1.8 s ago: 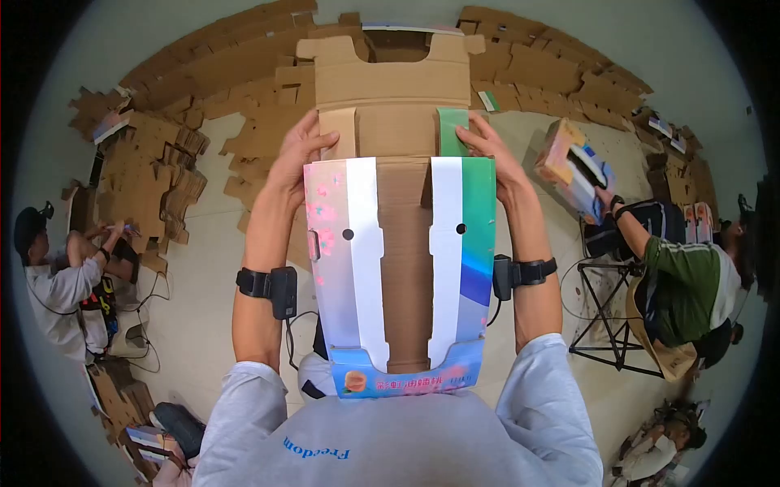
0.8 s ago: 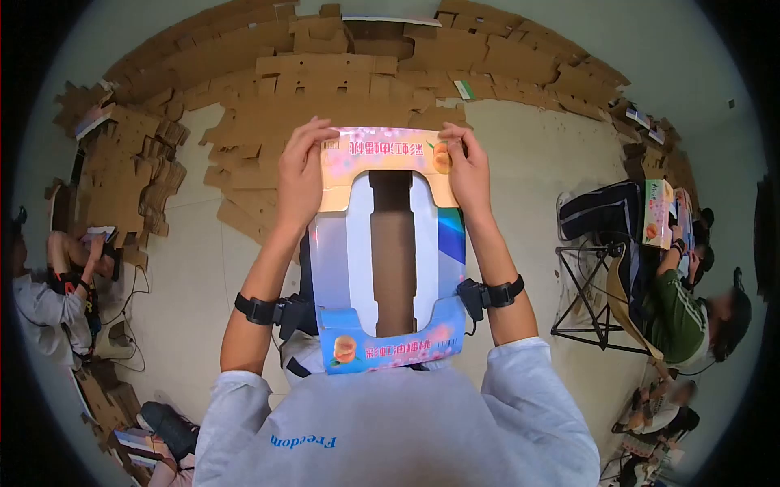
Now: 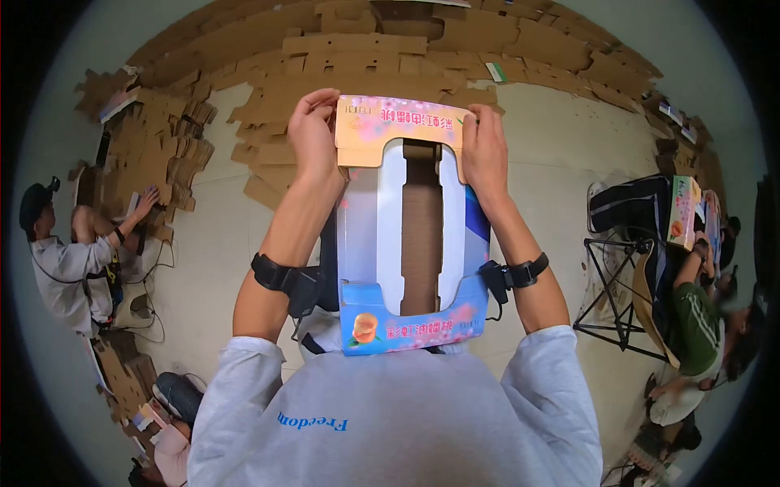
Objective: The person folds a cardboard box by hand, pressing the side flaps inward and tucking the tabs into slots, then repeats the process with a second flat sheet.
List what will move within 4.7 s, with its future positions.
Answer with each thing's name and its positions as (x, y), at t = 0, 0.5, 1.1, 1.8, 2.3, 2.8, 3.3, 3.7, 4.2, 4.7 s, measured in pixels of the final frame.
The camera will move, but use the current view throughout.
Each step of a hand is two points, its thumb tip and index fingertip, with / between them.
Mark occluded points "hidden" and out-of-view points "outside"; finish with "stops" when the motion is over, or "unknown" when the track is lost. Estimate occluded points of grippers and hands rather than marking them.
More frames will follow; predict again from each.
colorful peach-print cardboard box: (412, 225) (413, 227) (415, 224) (416, 227) (414, 226) (412, 228) (494, 202) (565, 169) stops
colorful peach-print cardboard box: hidden hidden hidden hidden hidden hidden (350, 106) (350, 106) (350, 106) (357, 122)
left hand: (330, 109)/(338, 92) (341, 163)/(335, 129) (355, 180)/(360, 130) (386, 202)/(370, 136) (392, 237)/(419, 190) (363, 199)/(368, 161) (339, 224)/(322, 234) (315, 222)/(307, 239) (283, 214)/(276, 226) (266, 208)/(264, 222)
right hand: (475, 119)/(475, 112) (474, 124)/(473, 116) (477, 126)/(475, 119) (432, 226)/(482, 178) (441, 235)/(484, 181) (468, 271)/(477, 241) (535, 254)/(520, 244) (467, 190)/(478, 176) (404, 179)/(416, 166) (415, 173)/(428, 172)

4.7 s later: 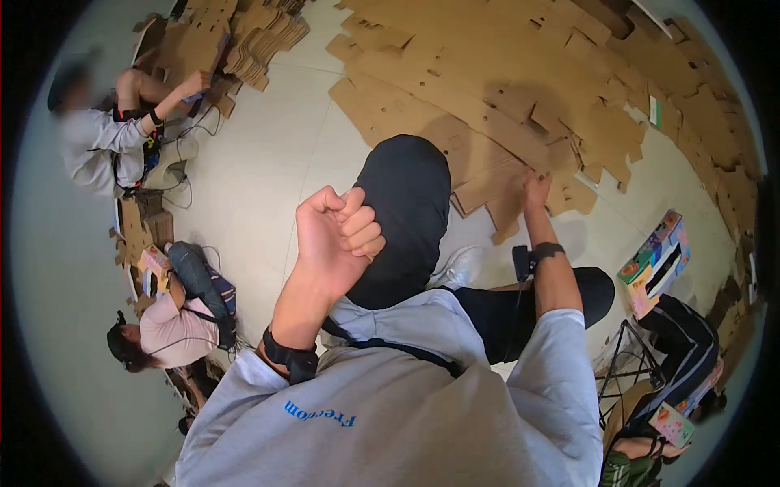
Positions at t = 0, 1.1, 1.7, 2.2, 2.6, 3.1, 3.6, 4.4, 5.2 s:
colorful peach-print cardboard box: (500, 85) (584, 251) (562, 474) (510, 406) (468, 454) (443, 475) (467, 432) (512, 445) (509, 407)
left hand: (343, 199)/(333, 219) (380, 211)/(375, 213) (481, 342)/(521, 324) (346, 282)/(337, 277) (269, 341)/(269, 315) (301, 404)/(277, 393) (376, 381)/(399, 380) (367, 359)/(408, 365) (408, 344)/(382, 302)
right hand: (528, 166)/(541, 170) (617, 314)/(614, 296) (429, 423)/(415, 406) (554, 364)/(554, 354) (505, 408)/(512, 399) (466, 418)/(471, 413) (476, 376)/(475, 358) (534, 387)/(560, 371) (541, 359)/(539, 350)

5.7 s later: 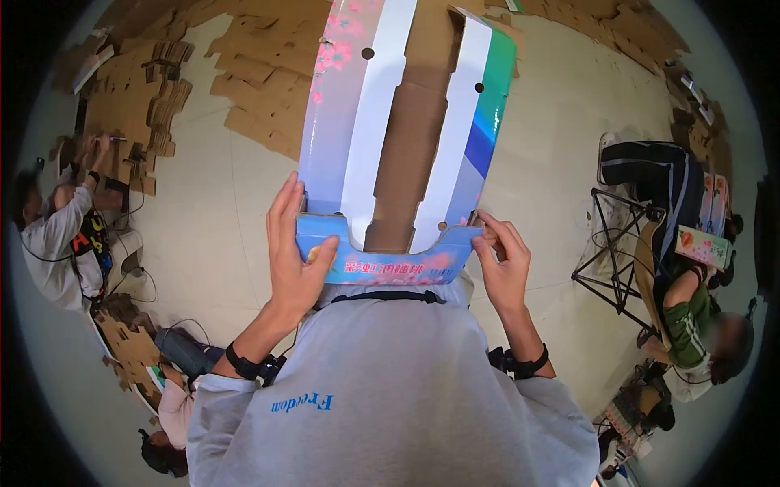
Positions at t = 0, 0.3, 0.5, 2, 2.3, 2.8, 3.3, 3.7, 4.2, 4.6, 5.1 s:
colorful peach-print cardboard box: (408, 146) (404, 149) (401, 146) (388, 141) (404, 152) (405, 151) (398, 148) (406, 160) (404, 153) (409, 162) (409, 154)
left hand: (329, 238)/(302, 183) (324, 236)/(302, 189) (323, 233)/(303, 188) (324, 236)/(293, 197) (327, 240)/(290, 198) (313, 230)/(299, 198) (323, 217)/(326, 187) (391, 253)/(381, 244) (383, 90)/(383, 39) (391, 28)/(361, 18) (264, 23)/(260, 22)
right hand: (475, 241)/(482, 214) (474, 242)/(476, 216) (470, 234)/(472, 210) (469, 202)/(467, 179) (463, 250)/(463, 238) (460, 238)/(472, 240) (464, 214)/(475, 199) (413, 254)/(427, 254) (466, 85)/(486, 43) (478, 53)/(494, 39) (559, 43)/(550, 37)

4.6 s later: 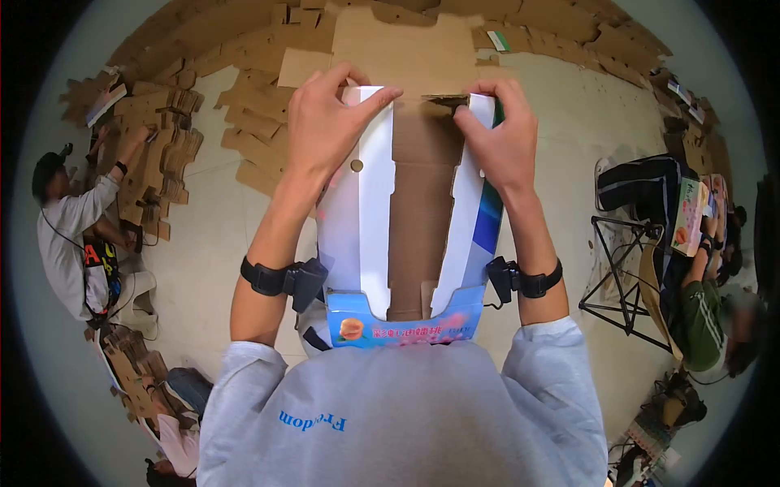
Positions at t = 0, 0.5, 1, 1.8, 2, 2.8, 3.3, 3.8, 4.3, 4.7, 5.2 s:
colorful peach-print cardboard box: (412, 209) (412, 203) (407, 190) (407, 206) (408, 207) (432, 200) (536, 167) (559, 154) stops
colorful peach-print cardboard box: hidden hidden hidden hidden hidden hidden hidden (337, 57) (325, 64) (316, 26) (365, 120)
left hand: (388, 92)/(363, 82) (278, 83)/(275, 81) (324, 57)/(312, 30) (335, 93)/(350, 68) (327, 88)/(343, 74) (342, 211)/(333, 178) (337, 201)/(324, 201) (289, 217)/(280, 224) (262, 234)/(255, 240) (345, 227)/(341, 204) (401, 202)/(414, 168)
right hand: (462, 108)/(474, 93) (535, 85)/(528, 80) (507, 58)/(491, 46) (499, 101)/(480, 85) (499, 102)/(495, 87) (472, 289)/(487, 251) (569, 234)/(572, 221) (416, 163)/(414, 157) (384, 138)/(381, 140) (386, 121)/(377, 121) (302, 291)/(291, 268)

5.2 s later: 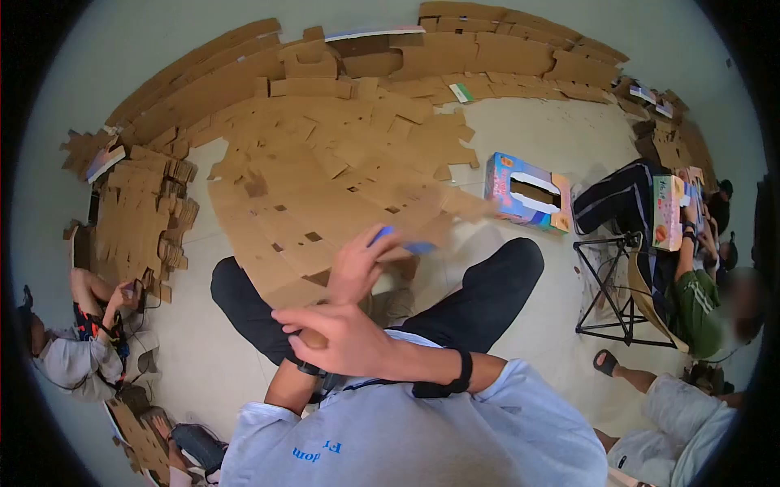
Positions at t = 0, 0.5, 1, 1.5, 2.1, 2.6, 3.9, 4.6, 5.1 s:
colorful peach-print cardboard box: (329, 207) (325, 297) (345, 291) (336, 280) (291, 322) (349, 303) (335, 285) (377, 310) (386, 299)
left hand: (378, 263)/(385, 232) (319, 345)/(323, 320) (323, 331)/(316, 315) (331, 347)/(332, 337) (368, 374)/(385, 368) (348, 356)/(349, 339) (251, 355)/(230, 310) (385, 369)/(401, 357) (348, 357)/(365, 339)
right hand: (297, 339)/(287, 321) (428, 289)/(440, 253) (449, 338)/(448, 327) (457, 286)/(471, 282) (518, 315)/(511, 302) (492, 312)/(501, 283) (437, 303)/(454, 263) (433, 317)/(454, 267) (434, 315)/(450, 268)

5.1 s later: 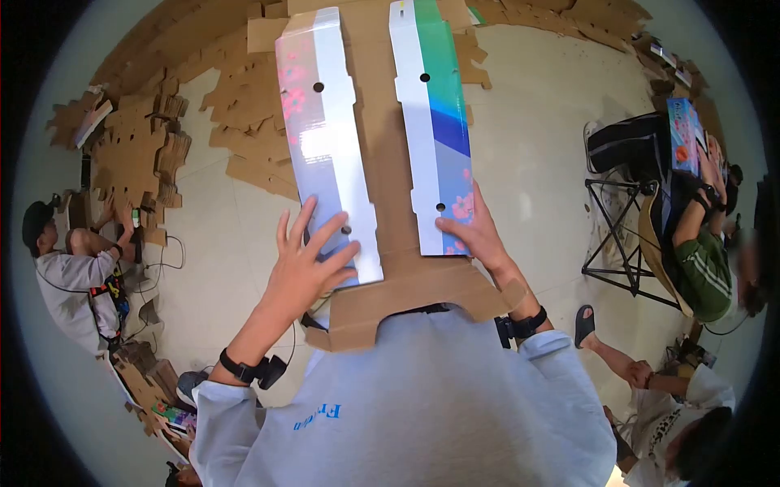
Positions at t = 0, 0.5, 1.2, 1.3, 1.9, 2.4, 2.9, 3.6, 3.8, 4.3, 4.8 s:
colorful peach-print cardboard box: (380, 164) (378, 172) (376, 154) (377, 152) (376, 150) (380, 165) (368, 153) (370, 166) (371, 165) (368, 161) (374, 171)
left hand: (341, 271)/(360, 247) (333, 311)/(383, 286) (318, 246)/(285, 202) (321, 239)/(296, 194) (317, 232)/(315, 216) (316, 245)/(303, 203) (367, 241)/(355, 238) (326, 72)/(308, 58) (308, 57)/(299, 60) (280, 50)/(284, 37) (294, 82)/(308, 65)
right hand: (439, 222)/(457, 173) (439, 228)/(453, 178) (465, 210)/(467, 180) (464, 210)/(466, 181) (460, 212)/(462, 189) (458, 222)/(466, 195) (391, 238)/(403, 234) (391, 56)/(399, 49) (416, 43)/(414, 38) (413, 11)/(409, 13) (443, 58)/(430, 49)

